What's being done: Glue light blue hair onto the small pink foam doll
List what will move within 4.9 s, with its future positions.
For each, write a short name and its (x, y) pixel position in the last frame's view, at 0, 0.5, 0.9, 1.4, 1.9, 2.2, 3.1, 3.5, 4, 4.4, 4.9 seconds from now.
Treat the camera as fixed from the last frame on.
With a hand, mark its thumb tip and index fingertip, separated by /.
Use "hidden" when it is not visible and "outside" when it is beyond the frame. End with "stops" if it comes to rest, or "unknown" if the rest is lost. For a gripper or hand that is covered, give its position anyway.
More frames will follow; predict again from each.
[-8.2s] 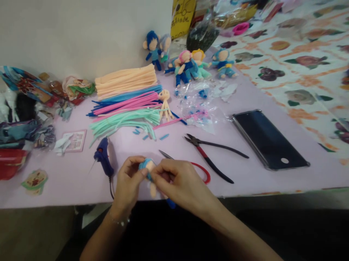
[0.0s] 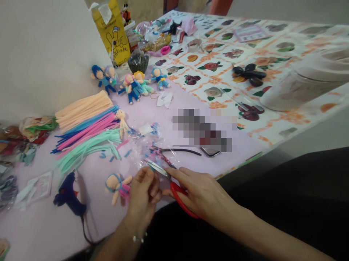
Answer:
right hand: (168, 182)/(163, 172) (166, 183)/(162, 172) (163, 191)/(161, 170) (163, 188)/(161, 173) (164, 187)/(161, 174) (164, 183)/(162, 169) (164, 185)/(161, 172) (163, 186)/(160, 173) (164, 192)/(160, 172) (165, 193)/(159, 176) (164, 186)/(160, 167)

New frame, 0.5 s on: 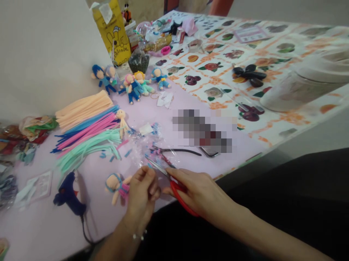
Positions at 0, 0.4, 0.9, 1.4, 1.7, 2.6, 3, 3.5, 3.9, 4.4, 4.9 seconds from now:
left hand: (156, 166)/(147, 176) (154, 165)/(148, 178) (155, 166)/(151, 177) (156, 167)/(150, 174) (153, 166)/(149, 175) (155, 166)/(152, 174) (155, 166)/(150, 175) (154, 166)/(149, 175) (156, 168)/(150, 177) (152, 168)/(144, 175) (151, 168)/(142, 170)
right hand: (166, 183)/(162, 172) (163, 191)/(161, 170) (163, 188)/(161, 173) (164, 187)/(161, 174) (164, 183)/(162, 169) (164, 185)/(161, 172) (163, 187)/(160, 173) (164, 192)/(160, 172) (165, 193)/(159, 176) (164, 186)/(160, 167) (162, 189)/(160, 169)

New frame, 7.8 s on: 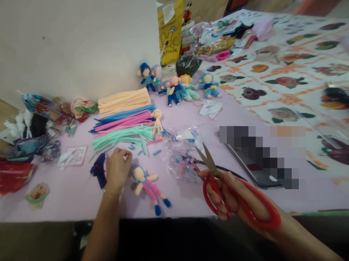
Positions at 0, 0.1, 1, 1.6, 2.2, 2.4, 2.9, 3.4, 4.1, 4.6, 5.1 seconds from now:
red-handled scissors: (217, 176) (216, 177) (229, 200) (218, 197) (214, 197) (214, 195) (214, 193) (210, 190) (209, 191) (208, 190) (212, 188)
short light blue pipe cleaner piece: (130, 154) (130, 156) (136, 168) stops
short light blue pipe cleaner piece: (140, 152) (140, 152) (184, 169) (188, 169) (190, 172) (192, 171) (193, 170) (189, 166) stops
left hand: (129, 154)/(132, 156) (132, 154)/(135, 155) (193, 171)/(180, 176) (198, 174)/(186, 176) (204, 176)/(193, 180) (204, 175)/(193, 181) (208, 175)/(192, 180) (201, 169)/(188, 177) (201, 172)/(189, 178) (200, 172)/(189, 177) (197, 170)/(187, 176)
right hand: (221, 171)/(194, 173) (220, 173)/(194, 172) (208, 195)/(200, 184) (207, 200)/(206, 181) (206, 198)/(199, 177) (203, 198)/(198, 177) (203, 197)/(197, 179) (199, 191)/(197, 178) (197, 195)/(195, 177) (197, 193)/(194, 177) (197, 194)/(197, 175)

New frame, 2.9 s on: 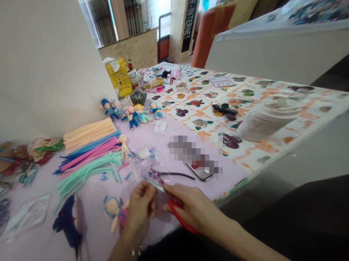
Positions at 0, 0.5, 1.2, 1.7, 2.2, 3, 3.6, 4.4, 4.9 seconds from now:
red-handled scissors: (170, 196) (167, 195) (166, 196) (166, 196) (168, 193) (167, 197) (167, 196) (169, 189) (168, 189)
left hand: (156, 183)/(152, 191) (152, 180)/(149, 189) (152, 182)/(149, 190) (152, 182)/(149, 189) (150, 181)/(148, 189) (151, 182)/(149, 190) (152, 180)/(149, 189) (150, 179)/(147, 187) (149, 181)/(145, 187)
right hand: (163, 203)/(157, 188) (160, 200)/(157, 188) (159, 204)/(155, 187) (158, 203)/(154, 188) (158, 203)/(156, 186) (158, 203)/(156, 191) (160, 205)/(156, 187) (160, 196)/(159, 188) (159, 196)/(158, 187)

